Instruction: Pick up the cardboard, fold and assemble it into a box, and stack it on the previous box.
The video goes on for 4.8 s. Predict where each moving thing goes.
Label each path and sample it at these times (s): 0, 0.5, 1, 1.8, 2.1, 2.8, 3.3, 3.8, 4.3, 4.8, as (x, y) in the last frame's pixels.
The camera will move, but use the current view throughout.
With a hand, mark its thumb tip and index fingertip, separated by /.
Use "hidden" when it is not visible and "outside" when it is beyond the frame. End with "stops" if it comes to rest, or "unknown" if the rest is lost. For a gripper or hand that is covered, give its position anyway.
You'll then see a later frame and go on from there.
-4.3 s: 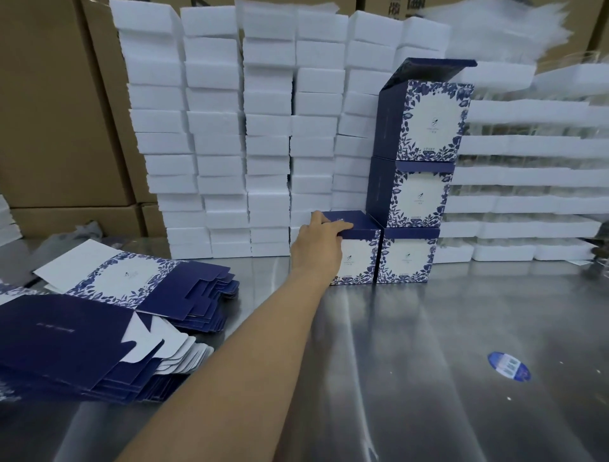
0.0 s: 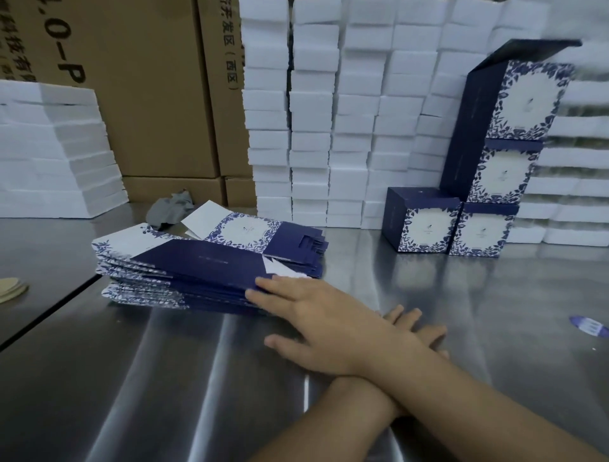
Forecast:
navy floral folding carton: (205, 261) hidden hidden (407, 227) (471, 231) (412, 250) (420, 261) (417, 288) (420, 285) (415, 279)

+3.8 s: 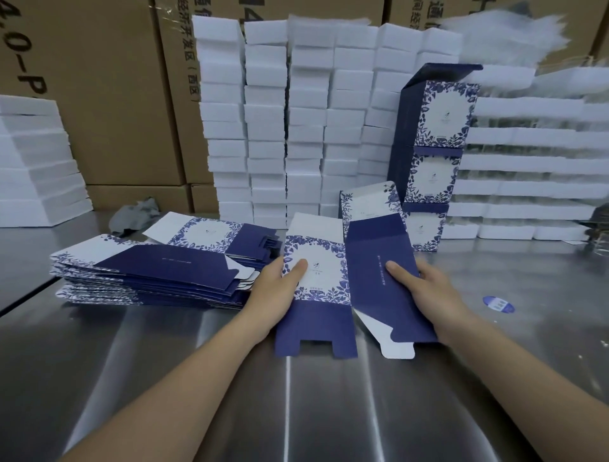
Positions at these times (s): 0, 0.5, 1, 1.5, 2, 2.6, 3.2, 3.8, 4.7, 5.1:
navy floral folding carton: (348, 274) (353, 273) (350, 268) (347, 253) (340, 264) (337, 266) (333, 260) (349, 256) (389, 223) (333, 249)
left hand: (302, 258)/(311, 259) (304, 258)/(313, 260) (292, 245)/(314, 257) (332, 265)/(328, 237) (312, 249)/(326, 243) (291, 260)/(293, 266) (296, 271)/(311, 240) (319, 281)/(342, 263) (353, 303)/(299, 226) (310, 263)/(339, 285)
right hand: (387, 262)/(381, 264) (393, 260)/(383, 273) (393, 252)/(383, 258) (398, 237)/(363, 252) (346, 290)/(346, 254) (375, 276)/(372, 271) (369, 267)/(356, 256) (355, 276)/(373, 236) (372, 249)/(358, 261) (331, 270)/(337, 301)

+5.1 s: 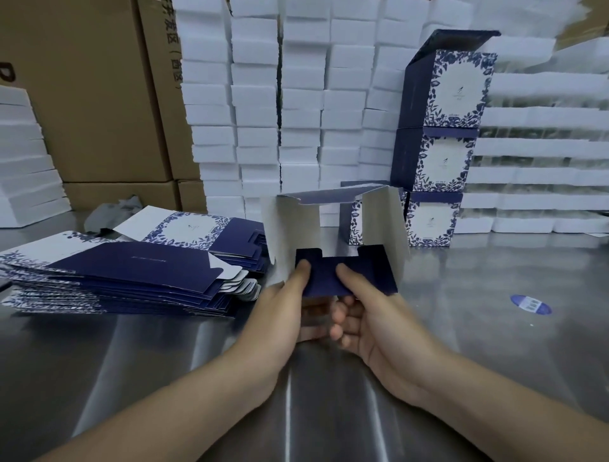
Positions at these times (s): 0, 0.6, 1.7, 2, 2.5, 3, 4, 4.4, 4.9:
navy floral folding carton: (335, 238) (341, 226) (335, 224) (331, 223) (355, 226) (337, 227) (307, 217) (331, 221) (361, 212)
left hand: (307, 257)/(343, 283) (309, 256)/(338, 278) (316, 256)/(349, 276) (311, 264)/(353, 273) (325, 261)/(348, 286) (306, 261)/(340, 272) (294, 246)/(300, 235) (313, 256)/(325, 246) (344, 264)/(348, 277)
right hand: (332, 264)/(341, 303) (321, 269)/(332, 291) (352, 270)/(346, 286) (350, 259)/(344, 282) (330, 267)/(333, 290) (352, 266)/(348, 285) (373, 236)/(366, 250) (357, 259)/(361, 239) (375, 250)/(358, 275)

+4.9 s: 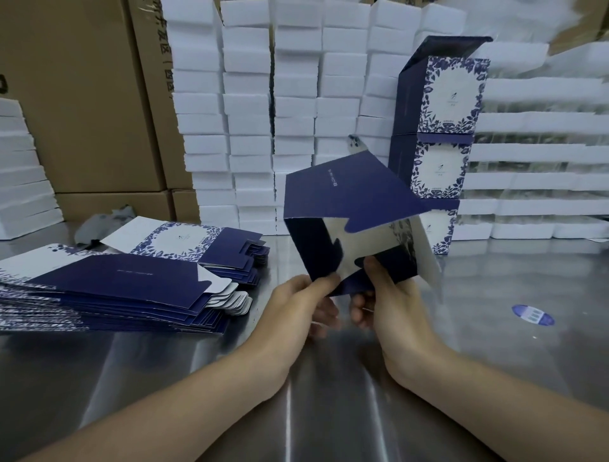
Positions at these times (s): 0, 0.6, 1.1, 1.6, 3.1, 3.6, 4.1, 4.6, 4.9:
navy floral folding carton: (354, 221) (369, 219) (347, 216) (347, 214) (308, 251) (314, 248) (356, 258) (341, 259) (342, 263)
left hand: (337, 276)/(341, 289) (332, 282)/(340, 301) (318, 277)/(314, 299) (308, 277)/(310, 297) (302, 272)/(276, 241) (309, 284)/(262, 234) (311, 306)/(316, 257) (311, 240)/(298, 218) (335, 252)/(303, 219)
right hand: (369, 261)/(352, 286) (334, 280)/(333, 301) (354, 266)/(362, 293) (369, 265)/(378, 292) (346, 275)/(351, 289) (364, 267)/(368, 229) (358, 258)/(383, 234) (358, 252)/(370, 222) (377, 239)/(375, 229)

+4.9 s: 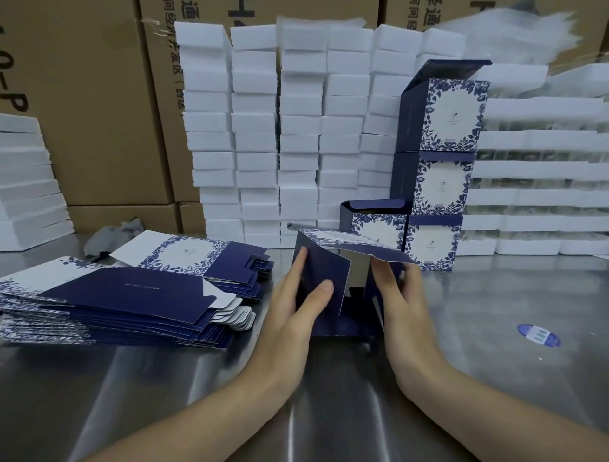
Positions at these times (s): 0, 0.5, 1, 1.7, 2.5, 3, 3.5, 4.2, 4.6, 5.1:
navy floral folding carton: (344, 281) (330, 270) (318, 253) (315, 253) (315, 251) (321, 249) (327, 255) (327, 251) (330, 245) (327, 261)
left hand: (337, 272)/(306, 237) (305, 269)/(305, 259) (283, 281)/(272, 261) (282, 290)/(316, 291) (298, 284)/(342, 301) (286, 289)/(314, 296) (295, 292)/(322, 291) (316, 278)/(277, 245) (289, 302)/(291, 247) (326, 298)/(273, 235)
right hand: (379, 258)/(377, 247) (353, 283)/(369, 248) (330, 283)/(372, 249) (331, 293)/(339, 324) (332, 302)/(342, 324) (342, 300)/(350, 318) (348, 277)/(396, 234) (335, 298)/(365, 240) (363, 291)/(382, 238) (357, 299)/(371, 244)

